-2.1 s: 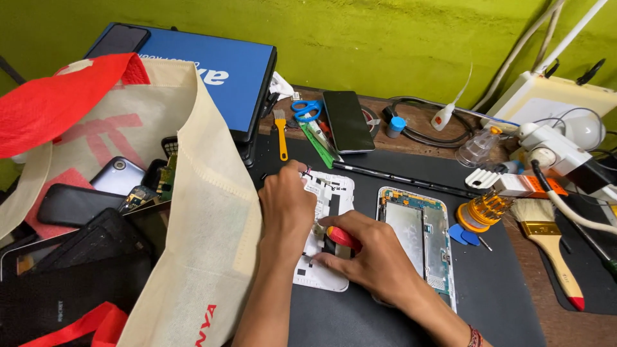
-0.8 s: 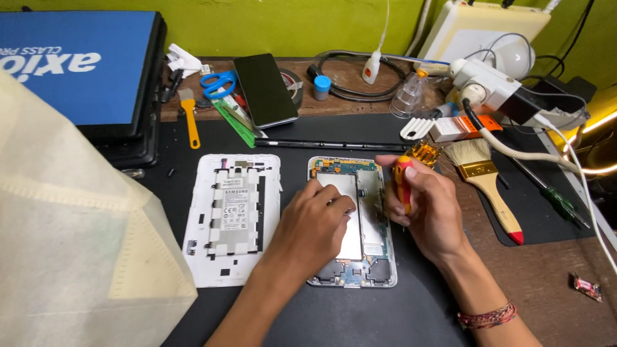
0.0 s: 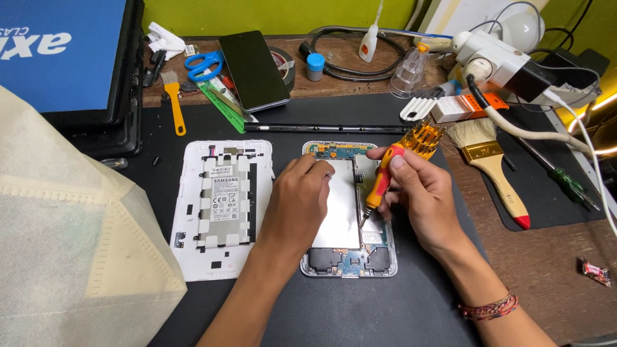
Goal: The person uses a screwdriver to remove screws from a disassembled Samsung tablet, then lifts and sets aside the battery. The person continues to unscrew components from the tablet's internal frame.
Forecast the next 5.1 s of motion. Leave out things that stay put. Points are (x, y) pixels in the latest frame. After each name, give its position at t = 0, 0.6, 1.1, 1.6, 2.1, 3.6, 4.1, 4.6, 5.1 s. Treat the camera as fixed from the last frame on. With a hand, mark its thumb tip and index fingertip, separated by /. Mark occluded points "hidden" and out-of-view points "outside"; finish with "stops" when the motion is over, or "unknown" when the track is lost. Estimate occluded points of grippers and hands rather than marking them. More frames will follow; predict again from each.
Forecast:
red and yellow screwdriver: (380, 187) (381, 182) (375, 187) (355, 210) (356, 207) (351, 215) (351, 217) (345, 219) (345, 216)
left hand: (324, 177)/(333, 171) (318, 179)/(330, 168) (303, 174)/(313, 163) (332, 226)/(344, 214) (340, 233)/(341, 221) (335, 234)/(345, 221) (337, 241)/(322, 228) (349, 236)/(343, 225) (347, 232)/(343, 213)
right hand: (394, 161)/(373, 153) (395, 158)/(376, 155) (389, 167)/(372, 163) (359, 211)/(350, 197) (355, 218)/(351, 196) (340, 229)/(340, 204) (345, 231)/(362, 199) (349, 229)/(340, 198) (353, 224)/(357, 199)

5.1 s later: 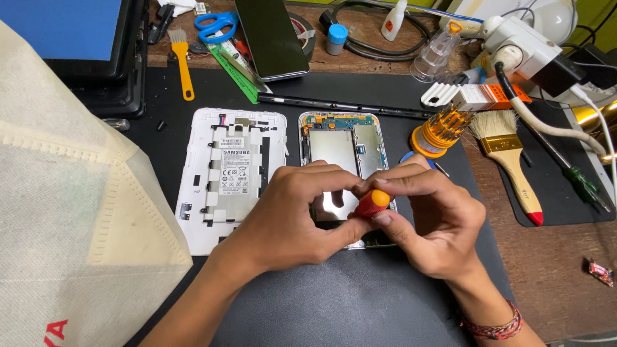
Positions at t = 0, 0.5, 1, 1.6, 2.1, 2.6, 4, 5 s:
left hand: (371, 222)/(368, 202) (375, 225)/(355, 209) (369, 226)/(359, 216) (364, 227)/(351, 217) (365, 231)/(352, 217) (371, 233)/(344, 216) (362, 233)/(356, 217) (354, 231)/(354, 217)
right hand: (377, 213)/(385, 187) (369, 224)/(386, 190) (371, 226)/(392, 194) (365, 230)/(389, 196) (365, 233)/(389, 194) (362, 233)/(380, 190) (373, 223)/(381, 187) (373, 222)/(397, 188)

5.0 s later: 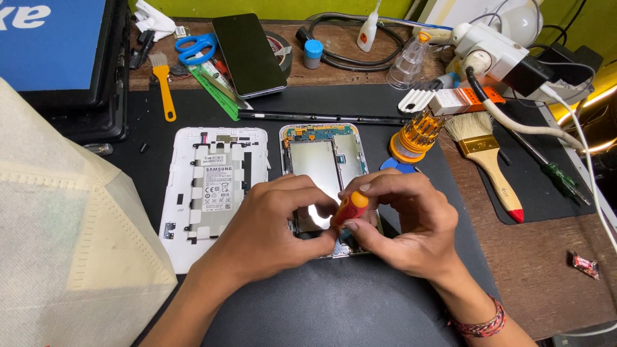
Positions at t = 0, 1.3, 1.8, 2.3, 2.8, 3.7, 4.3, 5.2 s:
red and yellow screwdriver: (350, 209) (349, 209) (347, 208) (346, 208) (348, 205) (340, 212) (335, 206) (337, 203)
left hand: (333, 235)/(333, 220) (334, 235)/(329, 224) (333, 234)/(325, 223) (335, 233)/(326, 222) (336, 229)/(327, 217) (300, 220)/(308, 216) (254, 213)/(254, 204) (253, 205)/(245, 212)

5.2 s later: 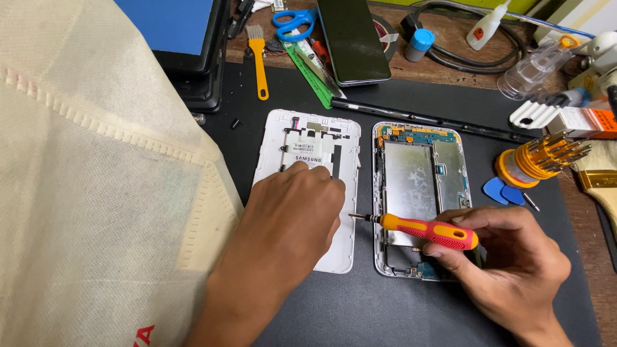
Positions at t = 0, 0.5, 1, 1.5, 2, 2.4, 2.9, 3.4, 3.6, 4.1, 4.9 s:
red and yellow screwdriver: (419, 228) (431, 227) (432, 238) (423, 246) (420, 249) (413, 254) (418, 250) stops
left hand: (324, 212)/(316, 219) (386, 232)/(389, 221) (415, 264)/(412, 244) (407, 269)/(412, 257) (402, 270)/(406, 254) (392, 273)/(397, 257) (400, 271)/(393, 257) (400, 275)/(386, 253) (399, 274)/(391, 254) (400, 277)/(390, 253) (399, 275)/(396, 251)
right hand: (431, 251)/(466, 225) (441, 243)/(476, 215) (435, 254)/(471, 212) (423, 259)/(451, 222) (421, 263)/(449, 227) (417, 271)/(437, 237) (425, 263)/(446, 221) (420, 270)/(446, 232) stops

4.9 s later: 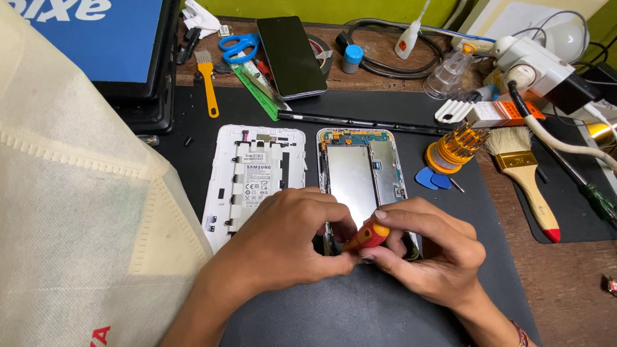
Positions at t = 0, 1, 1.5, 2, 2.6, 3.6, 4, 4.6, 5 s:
red and yellow screwdriver: (366, 236) (369, 233) (368, 232) (369, 232) (370, 232) (364, 224) stops
left hand: (351, 261)/(348, 240) (356, 257)/(347, 241) (354, 259)/(345, 242) (354, 258)/(344, 241) (354, 258)/(345, 241) (283, 207)/(297, 206) (289, 219)/(292, 207) (289, 212)/(287, 217) (290, 204)/(290, 206)
right hand: (365, 250)/(381, 214) (369, 246)/(388, 210) (368, 246)/(384, 211) (368, 246)/(386, 210) (369, 244)/(387, 211) (376, 242)/(411, 220) (376, 245)/(411, 222) (375, 246)/(409, 220) (374, 246)/(406, 219)

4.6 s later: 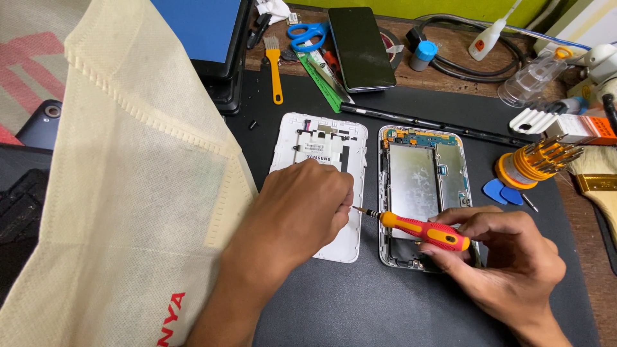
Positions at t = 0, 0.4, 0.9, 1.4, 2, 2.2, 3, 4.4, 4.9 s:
red and yellow screwdriver: (415, 227) (414, 228) (433, 231) (469, 231) (475, 241) (475, 238) (461, 242) (457, 244) (452, 248)
left hand: (337, 207)/(334, 212) (339, 200)/(338, 202) (384, 233)/(390, 233) (436, 259)/(445, 242) (429, 259)/(449, 246) (436, 261)/(448, 243) (426, 262)/(436, 251) (420, 261)/(434, 250) (425, 261)/(435, 245)
right hand: (424, 255)/(468, 234) (423, 255)/(465, 232) (438, 245)/(477, 211) (466, 235)/(507, 199) (466, 244)/(503, 220) (467, 241)/(507, 214) (450, 253)/(492, 227) (442, 257)/(486, 229) (453, 261)/(461, 230)

